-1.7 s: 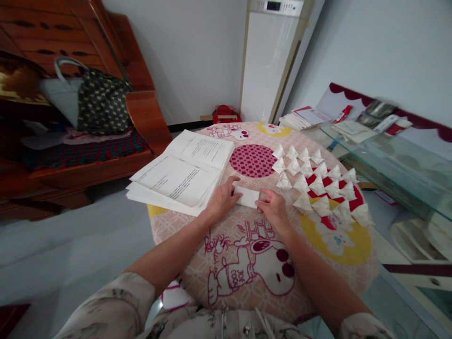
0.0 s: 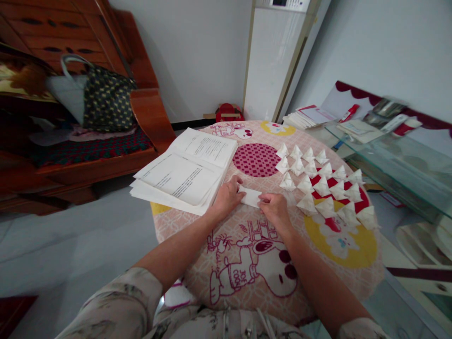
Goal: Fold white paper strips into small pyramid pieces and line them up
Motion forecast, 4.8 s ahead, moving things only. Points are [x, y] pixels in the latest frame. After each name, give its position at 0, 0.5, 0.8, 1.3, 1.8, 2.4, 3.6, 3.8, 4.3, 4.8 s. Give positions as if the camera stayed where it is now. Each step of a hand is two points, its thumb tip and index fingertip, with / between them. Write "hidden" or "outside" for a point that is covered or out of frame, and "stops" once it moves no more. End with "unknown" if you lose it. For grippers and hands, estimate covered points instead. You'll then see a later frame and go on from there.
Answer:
small white folded paper: [250, 196] [250, 196] [250, 196] [251, 197] [252, 198] [248, 197] [248, 198] [249, 196] [256, 194] [253, 206]
left hand: [242, 193]/[241, 184] [241, 193]/[241, 184] [242, 193]/[241, 184] [238, 194]/[246, 196] [245, 201]/[250, 195] [244, 201]/[251, 196] [233, 197]/[248, 195] [237, 193]/[248, 187] [250, 194]/[250, 196] [252, 196]/[251, 199]
right hand: [260, 203]/[256, 197] [260, 202]/[256, 199] [260, 202]/[257, 197] [260, 203]/[257, 200] [260, 203]/[257, 199] [250, 204]/[249, 205] [256, 202]/[255, 199] [257, 196]/[258, 190] [266, 190]/[261, 190] [258, 196]/[258, 200]

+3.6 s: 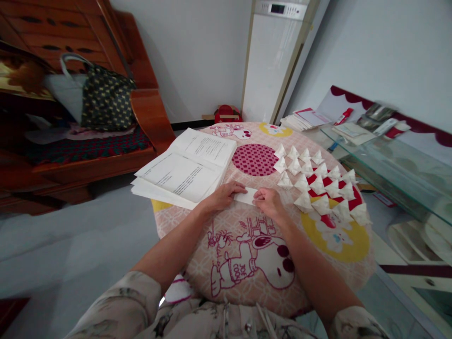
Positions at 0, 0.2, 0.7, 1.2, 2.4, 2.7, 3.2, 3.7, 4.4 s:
small white folded paper: [246, 196] [248, 194] [255, 192] [252, 203] [256, 186] [249, 182] [254, 185] [255, 185] [257, 192]
left hand: [232, 196]/[247, 193] [236, 192]/[247, 185] [249, 192]/[249, 194] [251, 194]/[250, 197] [242, 181]/[242, 184] [246, 185]/[243, 175] [245, 188]/[247, 172] [246, 189]/[248, 172] [242, 200]/[251, 198]
right hand: [255, 200]/[254, 197] [256, 195]/[256, 189] [264, 188]/[259, 188] [257, 194]/[256, 197] [269, 187]/[267, 189] [259, 193]/[256, 187] [273, 182]/[266, 185] [270, 184]/[264, 187] [263, 194]/[263, 195]

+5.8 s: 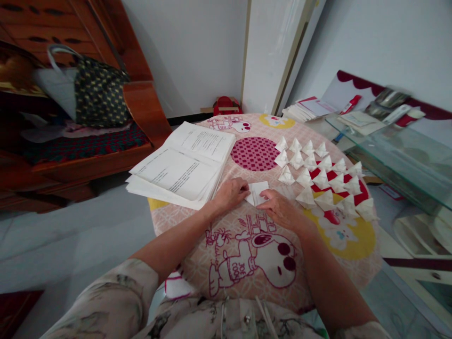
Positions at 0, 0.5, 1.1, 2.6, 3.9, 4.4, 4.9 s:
left hand: [247, 192]/[246, 193] [247, 193]/[246, 194] [248, 192]/[246, 193] [248, 192]/[247, 193] [248, 200]/[249, 202] [241, 203]/[243, 201] [244, 200]/[251, 196]
right hand: [268, 208]/[259, 214] [264, 207]/[261, 214] [262, 213]/[259, 216] [260, 213]/[254, 212] [255, 212]/[256, 216] stops

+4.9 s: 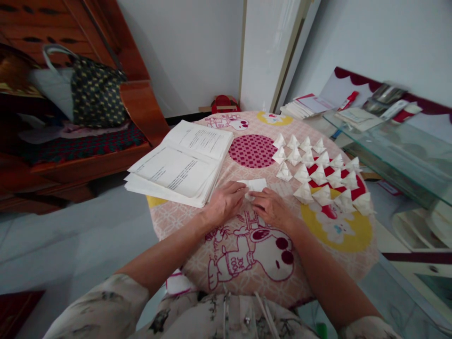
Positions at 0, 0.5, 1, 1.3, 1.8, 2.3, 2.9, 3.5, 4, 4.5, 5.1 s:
left hand: [242, 197]/[249, 192] [246, 205]/[251, 195] [246, 205]/[252, 201] [245, 210]/[252, 208] [243, 211]/[252, 211] [242, 212]/[251, 212] [242, 214]/[251, 212] [243, 216]/[253, 211] stops
right hand: [253, 207]/[252, 210] [259, 205]/[251, 204] [267, 203]/[259, 206] [267, 203]/[262, 203] [258, 193]/[257, 197] [257, 192]/[256, 198] [257, 192]/[256, 198] [257, 191]/[257, 196] [257, 191]/[257, 196] [257, 190]/[257, 196] [256, 201]/[256, 201]

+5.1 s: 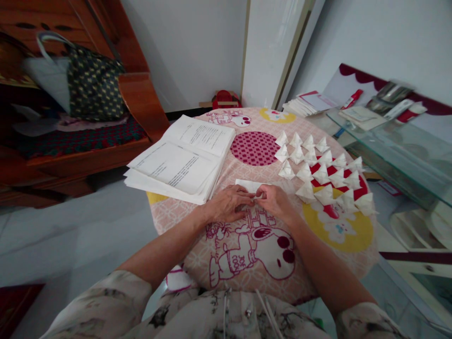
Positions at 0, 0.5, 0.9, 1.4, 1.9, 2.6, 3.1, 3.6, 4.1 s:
right hand: [258, 199]/[257, 199] [269, 192]/[268, 193] [265, 189]/[261, 189] [259, 187]/[255, 181] [260, 187]/[255, 183] [263, 187]/[259, 188] [277, 185]/[270, 176] stops

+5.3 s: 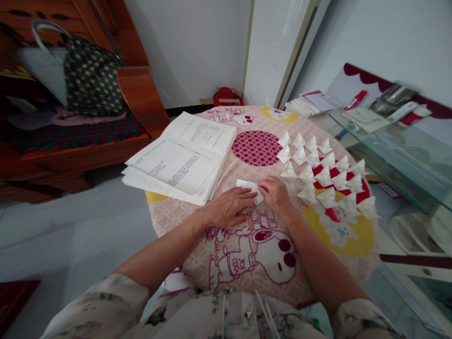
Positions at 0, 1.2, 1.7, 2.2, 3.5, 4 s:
left hand: [246, 218]/[255, 209] [250, 218]/[252, 214] [248, 203]/[260, 195] [248, 205]/[255, 195] [250, 205]/[257, 197] [245, 197]/[241, 197]
right hand: [260, 186]/[256, 190] [257, 200]/[254, 203] [256, 204]/[258, 211] [263, 199]/[267, 205] [264, 187]/[263, 188] [260, 192]/[259, 194]

